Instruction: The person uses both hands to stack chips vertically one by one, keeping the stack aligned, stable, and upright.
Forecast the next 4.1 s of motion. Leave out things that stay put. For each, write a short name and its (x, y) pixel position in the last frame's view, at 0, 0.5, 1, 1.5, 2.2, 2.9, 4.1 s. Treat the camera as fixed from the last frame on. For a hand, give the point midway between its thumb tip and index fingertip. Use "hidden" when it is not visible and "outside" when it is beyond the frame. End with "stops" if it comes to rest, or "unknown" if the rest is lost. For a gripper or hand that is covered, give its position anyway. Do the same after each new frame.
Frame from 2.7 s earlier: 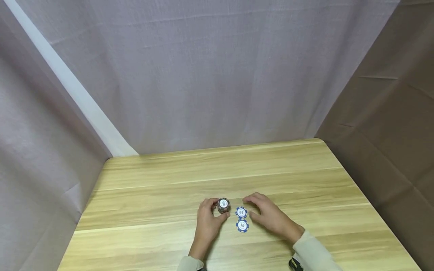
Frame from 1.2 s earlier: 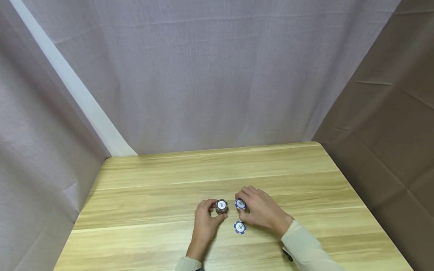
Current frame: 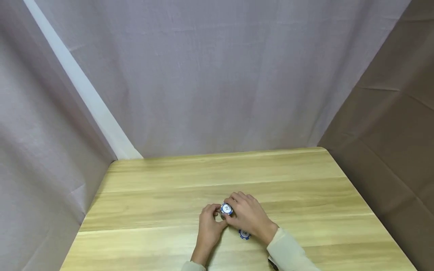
blue and white poker chip: (245, 233) (245, 233) (245, 233) (246, 231) (246, 232) (251, 227) (228, 209)
right hand: (233, 208) (232, 207) (244, 207) (251, 225) (252, 230) (257, 228) (235, 206)

